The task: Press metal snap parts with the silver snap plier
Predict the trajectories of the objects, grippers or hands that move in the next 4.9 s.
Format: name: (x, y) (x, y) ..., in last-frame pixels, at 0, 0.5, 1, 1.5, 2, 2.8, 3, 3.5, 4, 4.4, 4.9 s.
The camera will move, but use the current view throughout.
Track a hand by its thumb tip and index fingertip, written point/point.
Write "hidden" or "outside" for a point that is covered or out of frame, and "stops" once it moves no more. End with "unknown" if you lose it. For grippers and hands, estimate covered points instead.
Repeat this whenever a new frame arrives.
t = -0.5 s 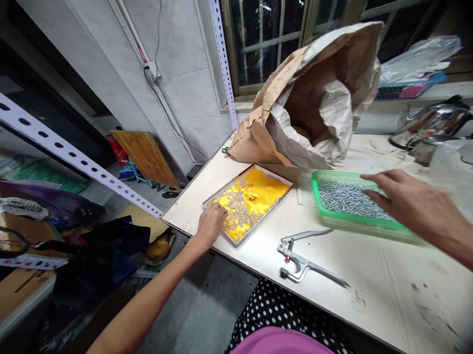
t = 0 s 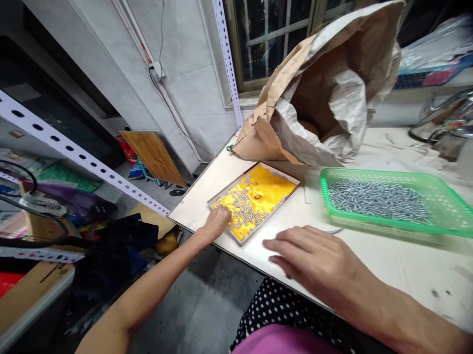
left hand: (229, 218)/(229, 224) (229, 211)/(230, 214) (227, 209)/(230, 211) (269, 248)/(274, 249) (271, 250)/(273, 252) (297, 262)/(294, 265) (296, 261)/(293, 265) (300, 266)/(294, 269) (299, 267)/(295, 271) (303, 273)/(295, 276) (304, 274)/(295, 277)
right hand: (277, 258)/(264, 251) (329, 272)/(321, 261) (332, 276)/(323, 267) (335, 278)/(326, 262) (335, 278)/(327, 266) (344, 277)/(332, 273) (346, 279)/(333, 273) (346, 278)/(334, 275) (347, 278)/(334, 275) (330, 274)/(328, 246) (325, 273)/(323, 239)

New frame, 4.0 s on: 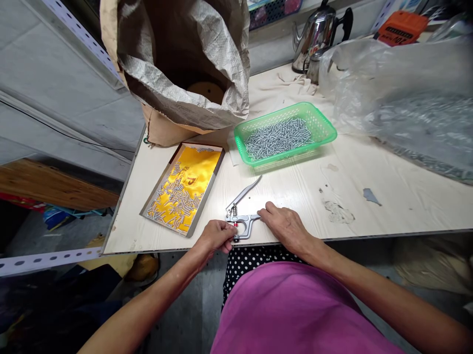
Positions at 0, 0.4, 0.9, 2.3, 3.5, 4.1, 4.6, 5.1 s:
silver snap plier: (245, 218) (246, 221) (244, 220) (256, 210) (246, 198) (246, 212) (248, 211) (251, 207)
left hand: (239, 230)/(237, 234) (242, 233)/(237, 239) (243, 233)/(237, 240) (257, 213)/(253, 207) (217, 245)/(221, 239) (187, 200)/(190, 205) (191, 196)/(192, 199) (193, 197)/(195, 198)
right hand: (271, 217)/(264, 219) (261, 221)/(253, 200) (258, 222)/(251, 195) (263, 209)/(265, 207) (237, 218)/(240, 219) (256, 156)/(254, 155) (266, 206)/(265, 209) (265, 210)/(265, 213)

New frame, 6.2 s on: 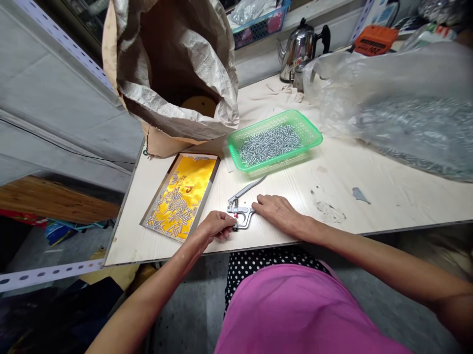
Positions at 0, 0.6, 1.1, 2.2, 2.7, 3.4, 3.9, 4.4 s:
silver snap plier: (245, 209) (246, 216) (245, 218) (256, 207) (242, 213) (242, 208) (242, 224) (247, 219)
left hand: (239, 221)/(233, 227) (244, 230)/(235, 234) (244, 231)/(237, 236) (257, 210)/(256, 207) (277, 232)/(272, 214) (284, 243)/(276, 224) (189, 208)/(193, 208) (194, 206)/(197, 210)
right hand: (260, 209)/(258, 211) (258, 217)/(255, 202) (260, 219)/(254, 193) (262, 205)/(265, 205) (261, 189)/(262, 191) (228, 233)/(230, 234) (249, 160)/(246, 160) (262, 220)/(258, 223)

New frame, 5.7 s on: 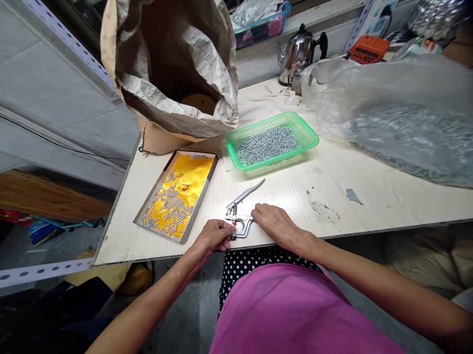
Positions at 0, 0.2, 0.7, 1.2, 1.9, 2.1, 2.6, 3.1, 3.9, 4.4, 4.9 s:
silver snap plier: (244, 217) (244, 218) (243, 217) (242, 217) (254, 211) (254, 213) (234, 215) (231, 221) (237, 229) (236, 216) (231, 207)
left hand: (238, 228)/(234, 233) (239, 228)/(234, 233) (236, 229)/(234, 234) (233, 226)/(230, 226) (254, 223)/(252, 203) (256, 220)/(252, 214) (259, 231)/(255, 213) (261, 236)/(261, 225) (192, 202)/(197, 205) (187, 200)/(192, 201) (207, 226)/(209, 224)
right hand: (261, 219)/(256, 222) (257, 221)/(254, 218) (256, 222)/(245, 191) (255, 218)/(243, 196) (262, 220)/(256, 204) (257, 216)/(259, 213) (257, 215)/(253, 201) (239, 193)/(239, 194) (258, 234)/(250, 228) (250, 217)/(243, 216) (232, 227)/(235, 228)

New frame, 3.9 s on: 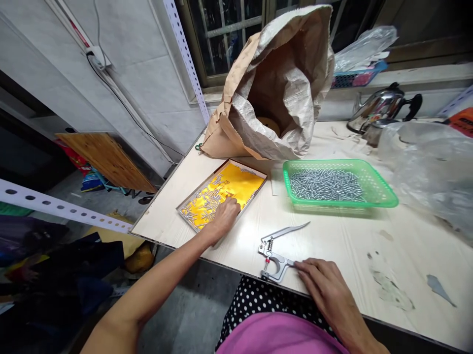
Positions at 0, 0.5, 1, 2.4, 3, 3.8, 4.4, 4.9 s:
silver snap plier: (280, 259) (282, 244) (276, 232) (285, 243) (284, 245) (285, 253) (288, 255) (281, 252)
left hand: (235, 210)/(237, 215) (237, 208)/(240, 210) (258, 243)/(256, 241) (279, 249)/(271, 252) (275, 252)/(269, 258) (278, 266)/(273, 274) stops
right hand: (303, 275)/(294, 263) (299, 252)/(288, 247) (272, 253)/(274, 255) (305, 261)/(297, 250) (317, 258)/(304, 253) (318, 264)/(308, 263) (305, 264)/(301, 236) (303, 260)/(288, 219)

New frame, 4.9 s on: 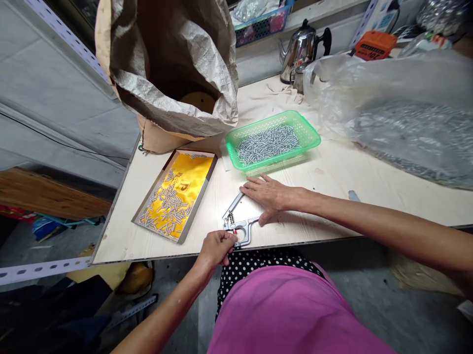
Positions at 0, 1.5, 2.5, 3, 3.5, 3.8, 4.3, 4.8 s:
silver snap plier: (240, 222) (256, 216) (239, 222) (247, 212) stops
left hand: (238, 236)/(235, 243) (257, 222)/(253, 215) (229, 232)/(223, 239) (232, 222)/(233, 224) (224, 243)/(228, 244) (221, 237)/(225, 243) (175, 155)/(178, 152) (189, 205)/(188, 209)
right hand: (259, 222)/(241, 191) (259, 220)/(261, 213) (257, 221)/(254, 221) (265, 212)/(262, 211) (264, 211)/(262, 211) (263, 211)/(262, 212) (263, 213)/(260, 213) (260, 215)/(259, 213)

